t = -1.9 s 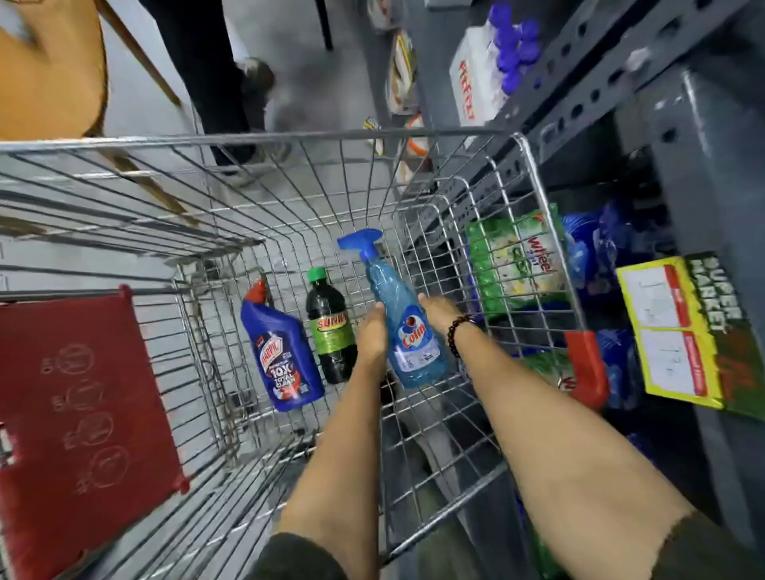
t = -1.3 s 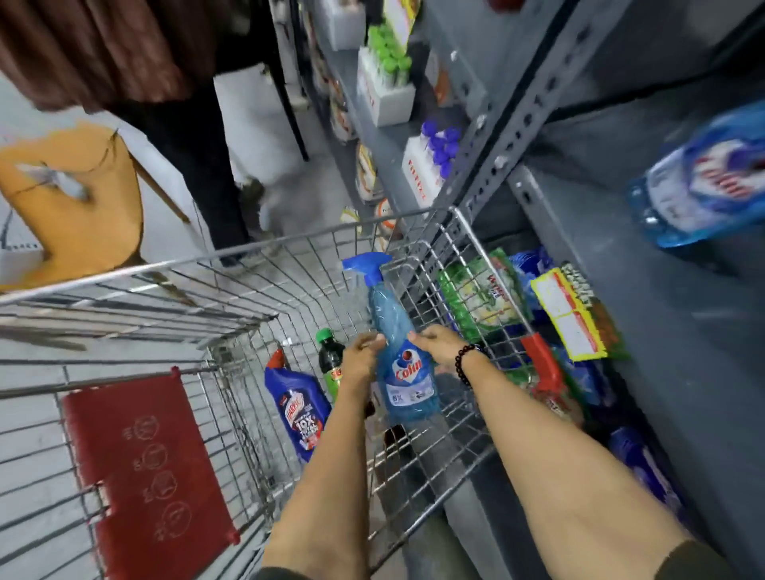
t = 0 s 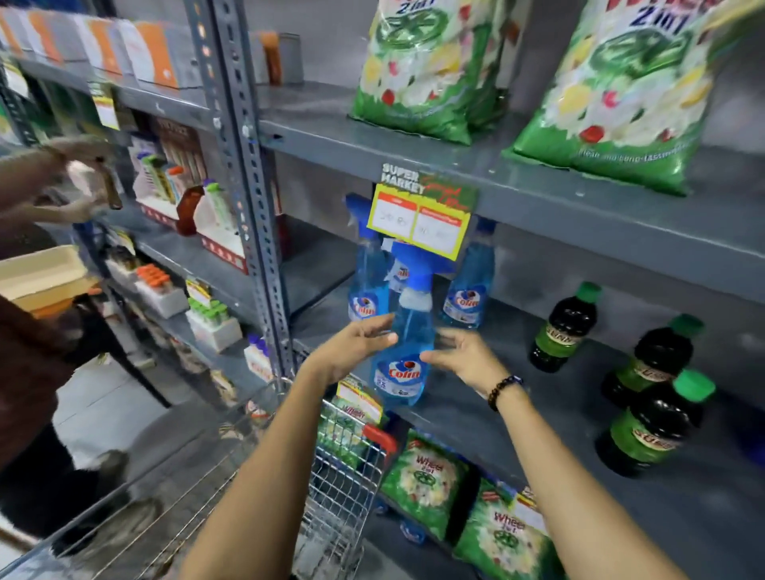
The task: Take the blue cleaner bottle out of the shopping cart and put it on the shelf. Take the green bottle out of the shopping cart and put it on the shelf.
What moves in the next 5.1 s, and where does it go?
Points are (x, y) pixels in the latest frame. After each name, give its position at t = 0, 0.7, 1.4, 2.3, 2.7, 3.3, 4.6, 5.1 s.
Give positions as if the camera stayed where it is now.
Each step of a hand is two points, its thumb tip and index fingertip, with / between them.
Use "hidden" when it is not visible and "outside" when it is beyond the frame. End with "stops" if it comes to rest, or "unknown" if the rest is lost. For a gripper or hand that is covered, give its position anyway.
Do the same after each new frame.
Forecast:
light blue Colin spray bottle: (406, 341) (435, 325) stops
dark Sunny bottle with green cap and label: (245, 560) (245, 560) (245, 560) (251, 549) (274, 438) (470, 402) (540, 385) (540, 385)
left hand: (402, 340)/(398, 324) (399, 333)/(398, 317) (225, 577)/outside (231, 546)/(240, 540) (247, 421)/(261, 404) (446, 376)/(454, 349) (357, 480)/(352, 459) outside
right hand: (421, 360)/(415, 335) (441, 342)/(458, 317) (267, 502)/(274, 507) (250, 512)/(253, 536) (293, 393)/(280, 413) (503, 367)/(481, 372) (422, 460)/(426, 449) (220, 565)/(232, 563)

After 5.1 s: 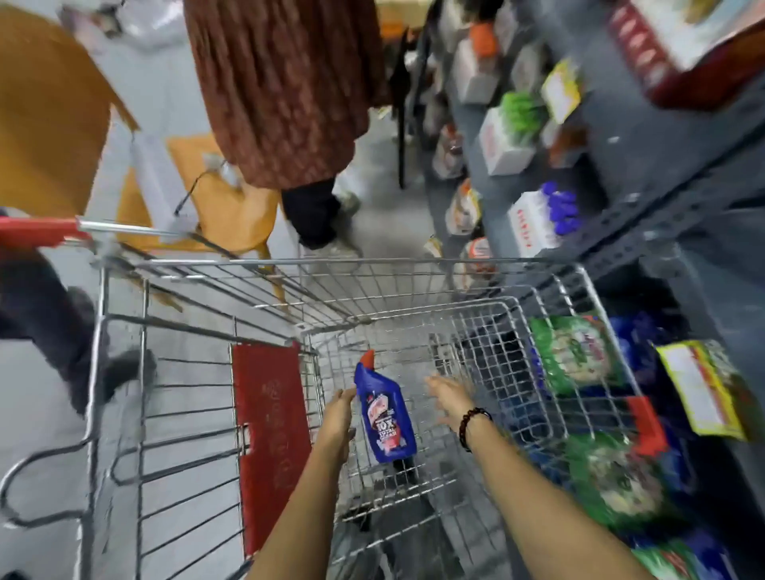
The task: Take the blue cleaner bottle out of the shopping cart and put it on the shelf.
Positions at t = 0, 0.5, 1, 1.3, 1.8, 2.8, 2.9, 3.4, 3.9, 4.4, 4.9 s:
dark blue Harpic bottle with red cap: (382, 413) (382, 409) (403, 401) (513, 395) hidden outside outside outside outside outside hidden
left hand: (358, 388)/(358, 392) (366, 409)/(379, 410) (382, 395)/(388, 394) (496, 391)/(476, 373) unknown
right hand: (425, 378)/(427, 379) (393, 391)/(389, 404) (416, 389)/(416, 387) (554, 393)/(557, 379) unknown

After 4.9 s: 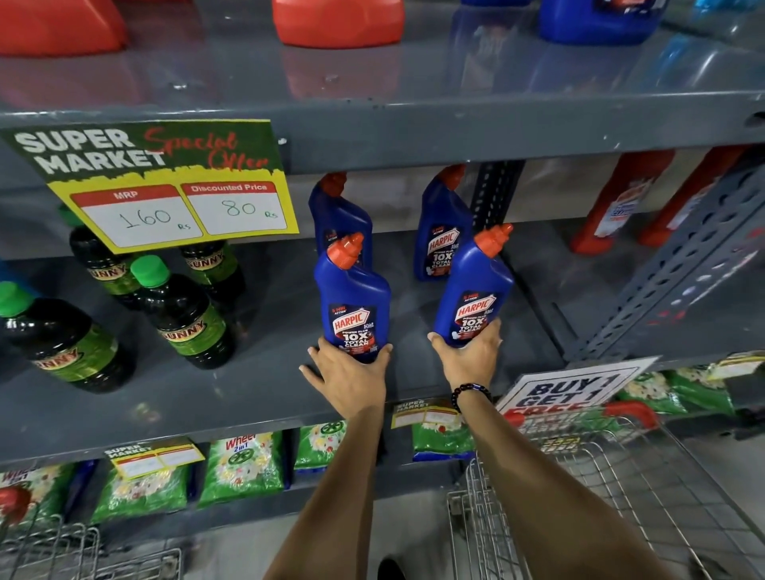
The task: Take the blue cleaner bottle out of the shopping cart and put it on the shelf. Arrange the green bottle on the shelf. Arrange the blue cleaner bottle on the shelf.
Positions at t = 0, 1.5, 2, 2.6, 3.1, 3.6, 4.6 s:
dark blue Harpic bottle with red cap: (353, 301) (410, 276) stops
left hand: (389, 344)/(320, 340) (106, 404)/(44, 390) (111, 376)/(79, 370) (110, 380)/(77, 368) (108, 388)/(74, 366) (107, 386)/(79, 365) outside
right hand: (428, 335)/(484, 317) (195, 395)/(254, 355) (179, 367)/(231, 337) (173, 371)/(218, 350) (163, 389)/(214, 354) (168, 388)/(213, 357) (35, 456)/(97, 410)

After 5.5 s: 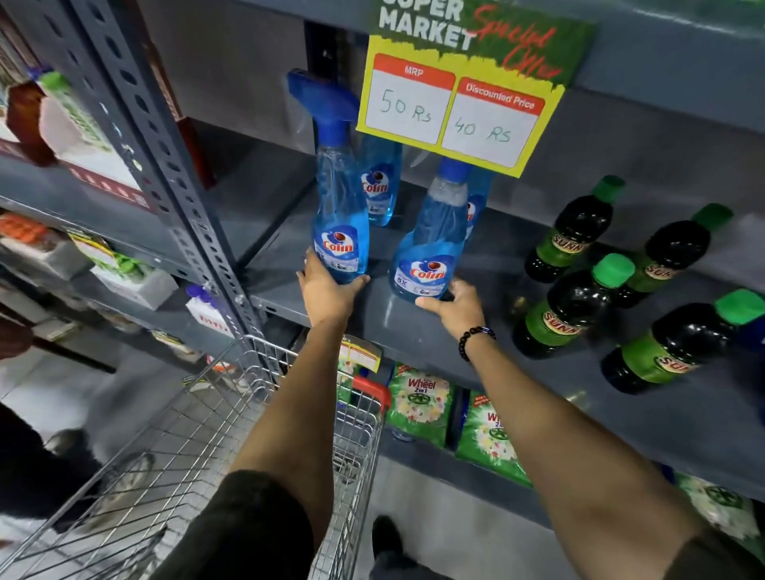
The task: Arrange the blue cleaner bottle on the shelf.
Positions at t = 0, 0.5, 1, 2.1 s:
left hand: (368, 276)/(317, 250) (367, 292)/(322, 264) (363, 286)/(320, 265) (359, 281)/(297, 252)
right hand: (414, 304)/(425, 287) (420, 318)/(431, 301) stops

